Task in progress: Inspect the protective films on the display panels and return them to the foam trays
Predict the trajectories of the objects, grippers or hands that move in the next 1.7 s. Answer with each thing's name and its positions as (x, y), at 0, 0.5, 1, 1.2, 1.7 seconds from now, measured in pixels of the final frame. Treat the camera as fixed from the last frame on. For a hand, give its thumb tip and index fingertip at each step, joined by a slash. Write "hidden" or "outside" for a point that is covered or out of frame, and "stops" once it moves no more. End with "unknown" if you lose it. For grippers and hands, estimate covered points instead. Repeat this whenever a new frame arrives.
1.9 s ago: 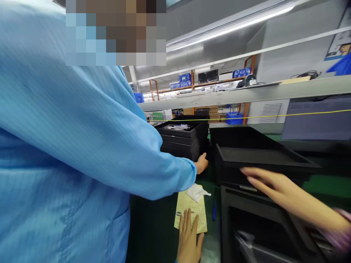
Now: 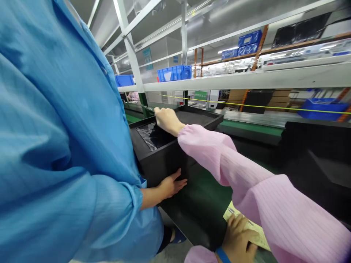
black display panel: (155, 133) (219, 143) (263, 215) (270, 247) (249, 245)
clear protective film: hidden (220, 144) (261, 212) (254, 232) (233, 195)
left hand: (184, 185)/(182, 178) (207, 194)/(212, 195) (227, 209)/(198, 184) (223, 212)/(198, 185) (208, 203)/(192, 185)
right hand: (153, 117)/(156, 115) (273, 128)/(268, 129) (331, 212)/(326, 226) (292, 181)/(269, 177) (244, 226)/(227, 220)

